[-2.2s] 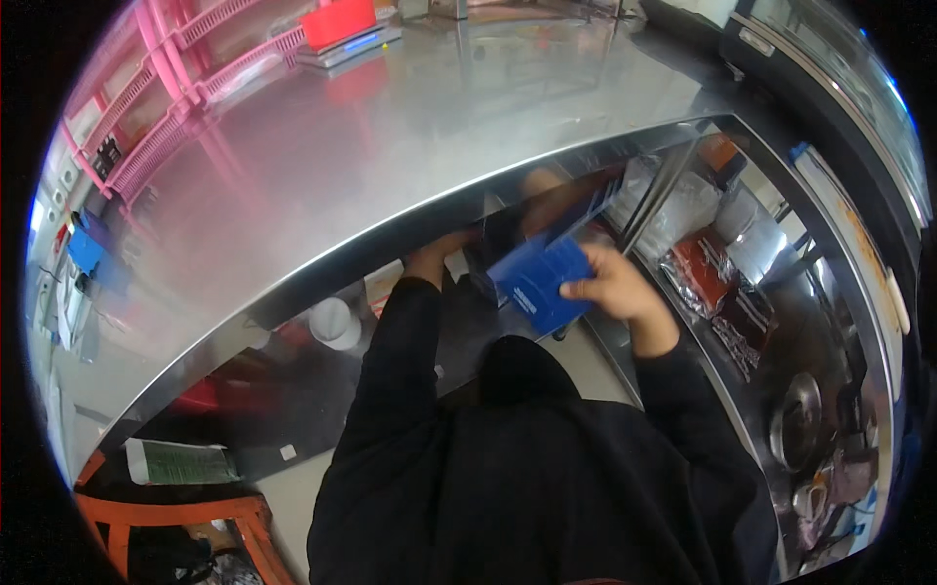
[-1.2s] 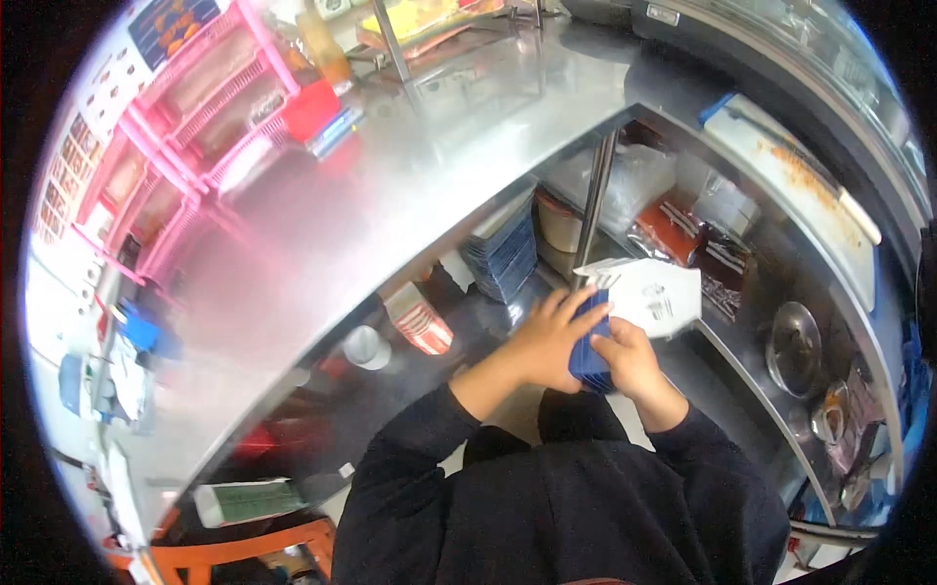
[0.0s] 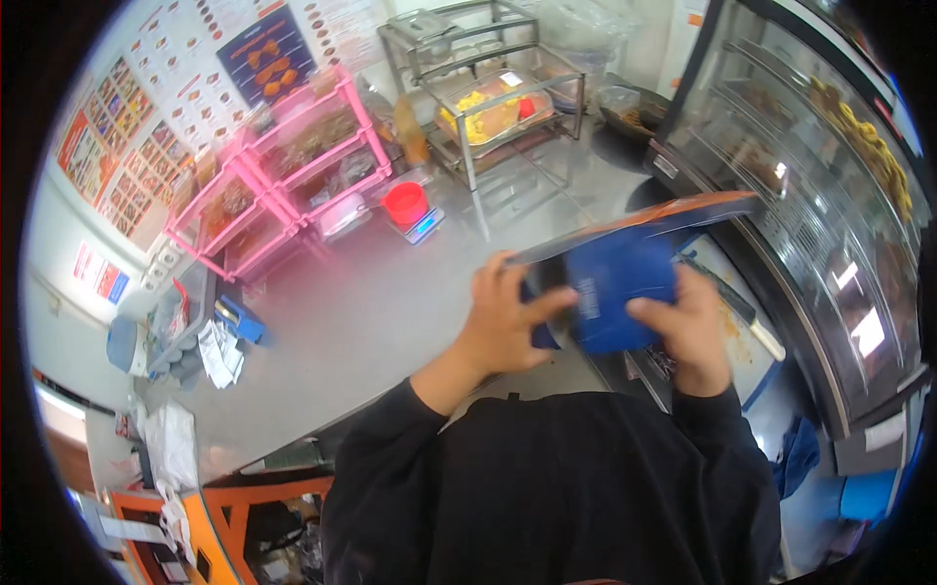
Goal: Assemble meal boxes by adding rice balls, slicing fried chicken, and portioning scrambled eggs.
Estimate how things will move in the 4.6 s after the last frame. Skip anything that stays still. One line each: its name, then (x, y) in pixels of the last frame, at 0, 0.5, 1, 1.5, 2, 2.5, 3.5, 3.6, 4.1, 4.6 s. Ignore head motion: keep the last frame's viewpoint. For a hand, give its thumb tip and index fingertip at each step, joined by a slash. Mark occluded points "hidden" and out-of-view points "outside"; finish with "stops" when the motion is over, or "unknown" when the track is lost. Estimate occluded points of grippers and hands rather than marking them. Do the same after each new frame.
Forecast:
blue and white paper meal box: (545, 300) (343, 285) (301, 246) stops
blue and white paper meal box: hidden hidden hidden (384, 307) (394, 286) stops
blue and white paper meal box: hidden hidden hidden hidden hidden hidden (371, 267) (380, 260) (441, 232) (467, 202)
blue and white paper meal box: (622, 285) (601, 252) (465, 291) (559, 206) (477, 297) (489, 320) (600, 248) (609, 250) (593, 223) (565, 229)
left hand: (542, 344)/(564, 292) (357, 342)/(318, 314) (473, 336)/(462, 279) (387, 365)/(349, 324) (441, 373)/(391, 305) (486, 365)/(488, 294) (412, 351)/(346, 323) (415, 353)/(353, 320) (455, 301)/(435, 260) (437, 302)/(406, 267)
right hand: (634, 302)/(633, 268) (610, 262)/(605, 232) (460, 301)/(460, 292) (558, 206)/(552, 184) (492, 305)/(475, 294) (494, 310)/(490, 321) (651, 235)/(640, 233) (646, 241)/(637, 241) (581, 276)/(581, 271) (535, 274)/(531, 252)

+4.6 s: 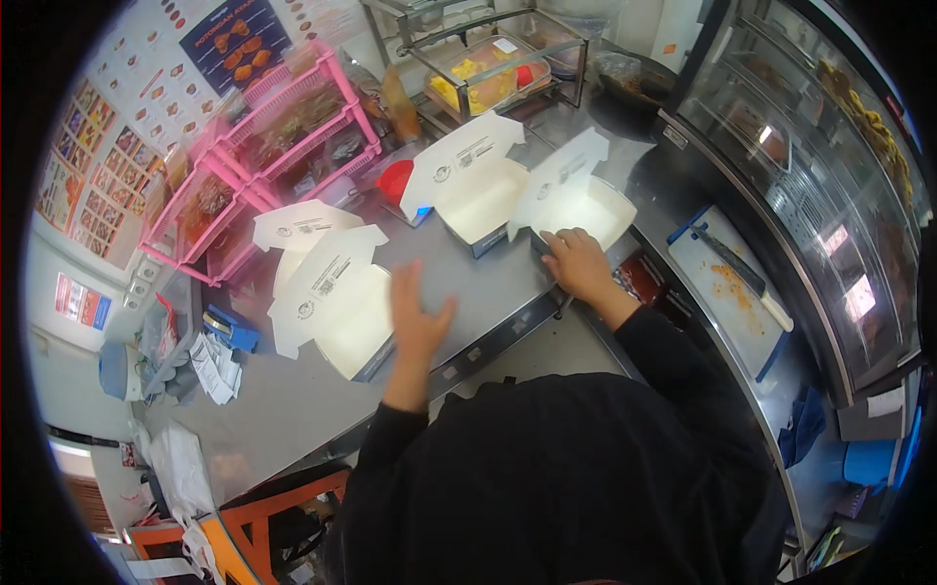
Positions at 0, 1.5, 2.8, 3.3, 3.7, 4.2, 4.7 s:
blue and white paper meal box: (578, 205) (544, 189) stops
white paper-wrapped rice ball: hidden hidden hidden hidden hidden (880, 476) (822, 473)
left hand: (448, 293)/(412, 258) (674, 412)/(676, 414) unknown
right hand: (549, 254)/(545, 230) (713, 441)/(710, 442) unknown

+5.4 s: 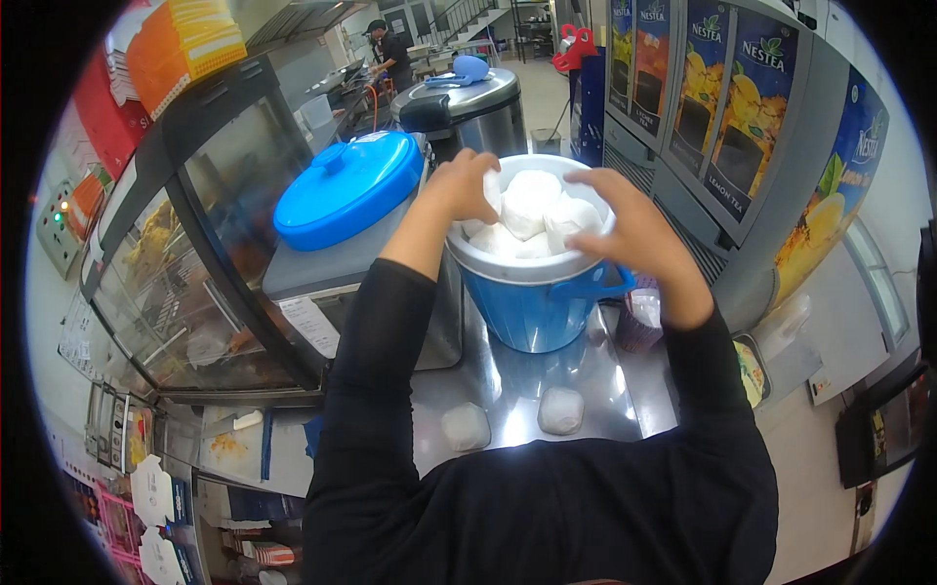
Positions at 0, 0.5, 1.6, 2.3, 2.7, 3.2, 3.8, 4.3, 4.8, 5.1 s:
round blue bucket lid: (350, 189) (350, 189) (561, 184) (535, 200) (535, 200) (535, 200) (535, 200) (535, 200) hidden hidden
white paper-wrapped rice ball: (466, 427) (466, 427) (466, 427) (466, 427) (466, 427) (466, 427) (453, 487) (336, 577) (194, 577) (170, 557)
white paper-wrapped rice ball: (559, 411) (559, 411) (559, 411) (559, 411) (537, 426) (511, 442) (481, 459) (312, 561) (177, 508) (176, 503)
white paper-wrapped rice ball: (490, 192) (412, 409) hidden (415, 423) (428, 440) (416, 422) (423, 469) (329, 584) outside (180, 576)
white paper-wrapped rice ball: (572, 222) (633, 219) (595, 428) (606, 401) (541, 430) (532, 426) (511, 424) (320, 524) (182, 484) (178, 487)
left hand: (486, 220)/(495, 170) (420, 427)/(416, 385) (559, 144)/(545, 116) (402, 369)/(382, 349) (438, 437)/(416, 410) (402, 411)/(410, 398) (406, 457)/(425, 447) outside/(319, 572) outside (171, 580)/(168, 568)
right hand: (576, 241)/(572, 175) (644, 226)/(624, 174) (601, 446)/(601, 419) (618, 397)/(596, 381) (546, 438)/(539, 410) (538, 426)/(517, 409) (504, 415)/(471, 422) (301, 514)/(296, 529) (173, 480)/(173, 484) (169, 487)/(173, 485)

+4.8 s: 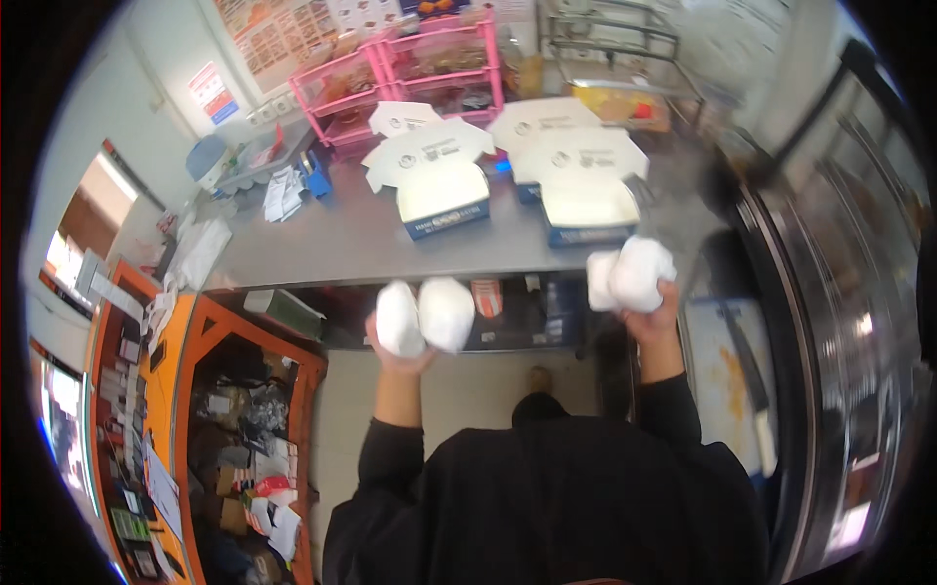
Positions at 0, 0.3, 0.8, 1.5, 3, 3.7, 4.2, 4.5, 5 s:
white paper-wrapped rice ball: (445, 313) (440, 196) (441, 200) hidden (441, 198) (441, 198) (441, 198) (441, 198) hidden
white paper-wrapped rice ball: (605, 281) (594, 253) (580, 218) (587, 209) stops
white paper-wrapped rice ball: (398, 319) (405, 207) (425, 193) (442, 204) (417, 135) hidden hidden hidden hidden
white paper-wrapped rice ball: (641, 273) (585, 204) (603, 217) (567, 183) (553, 160) (553, 160) hidden hidden hidden
left hand: (408, 337)/(408, 293) (385, 194)/(408, 180) (417, 169)/(425, 175) (447, 207)/(429, 186) (365, 150)/(366, 154) (606, 142)/(599, 129) (679, 160)/(667, 169) (711, 234)/(697, 245) (790, 468)/(787, 464)
right hand: (662, 278)/(635, 250) (588, 195)/(583, 191) (600, 207)/(597, 200) (555, 175)/(559, 178) (727, 166)/(735, 166) (726, 110)/(721, 121) (682, 180)/(676, 187) (714, 277)/(713, 285) (735, 424)/(760, 392)

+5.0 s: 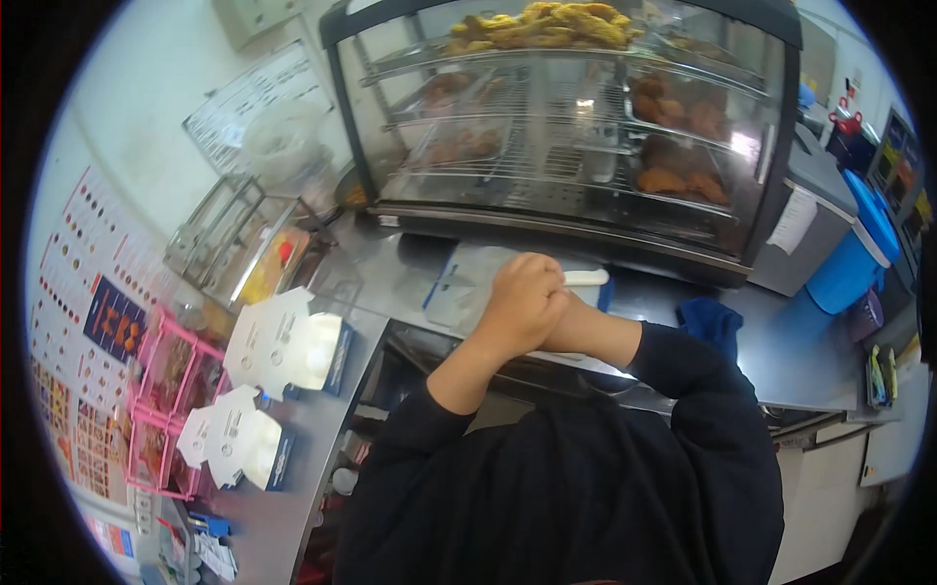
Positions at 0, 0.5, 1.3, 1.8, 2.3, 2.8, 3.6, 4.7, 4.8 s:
sliding glass door of food warmer: (674, 139) (674, 139) (606, 102) (461, 155) stops
fried chicken fillet: hidden hidden hidden hidden (607, 15) (501, 307) (501, 293) (478, 279) (478, 279)
white-handled kitchen knife: (568, 278) (568, 278) (568, 278) (568, 278) (568, 278) (568, 278) (568, 278) (568, 278) (555, 296)
left hand: (559, 291)/(557, 291) (675, 313)/(677, 288) (474, 352)/(467, 352) (465, 320)/(458, 319) (464, 319)/(458, 319) (465, 313)/(458, 311) (449, 317)/(445, 320) (481, 289)/(470, 282) (499, 290)/(478, 270)
right hand: (503, 332)/(484, 301) (683, 168)/(715, 144) (632, 126)/(656, 118) (555, 90)/(565, 91) (607, 35)/(608, 23) (511, 286)/(490, 276) outside (545, 294)/(528, 287) (553, 289)/(537, 279)

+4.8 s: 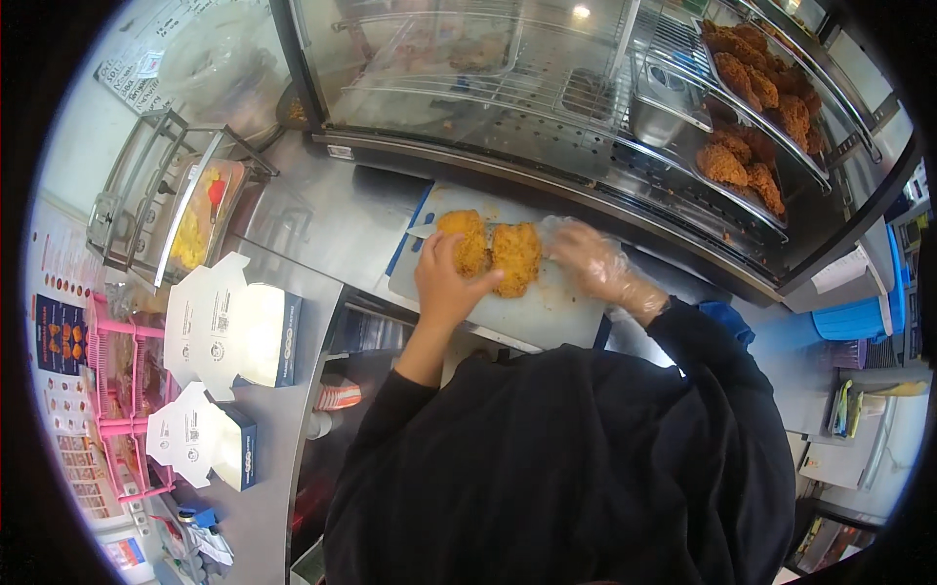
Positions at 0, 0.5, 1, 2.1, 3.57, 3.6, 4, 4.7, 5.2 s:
fried chicken fillet: (514, 259) (518, 278) (515, 285) stops
white-handled kitchen knife: (545, 241) (582, 245) (520, 273) (533, 255) (516, 287) (516, 289) (503, 285) (519, 271) (596, 258)
left hand: (494, 265)/(466, 234) (512, 300)/(489, 257) (486, 228)/(483, 208) (495, 223)/(498, 209) (482, 236)/(480, 212) (485, 242)/(482, 217) unknown
right hand: (562, 267)/(543, 251) (593, 253)/(602, 247) (559, 286)/(560, 282) (572, 266)/(573, 258) (556, 311)/(556, 302) (554, 316)/(553, 306) (546, 306)/(547, 300) (569, 307)/(567, 300) (513, 299)/(516, 230)

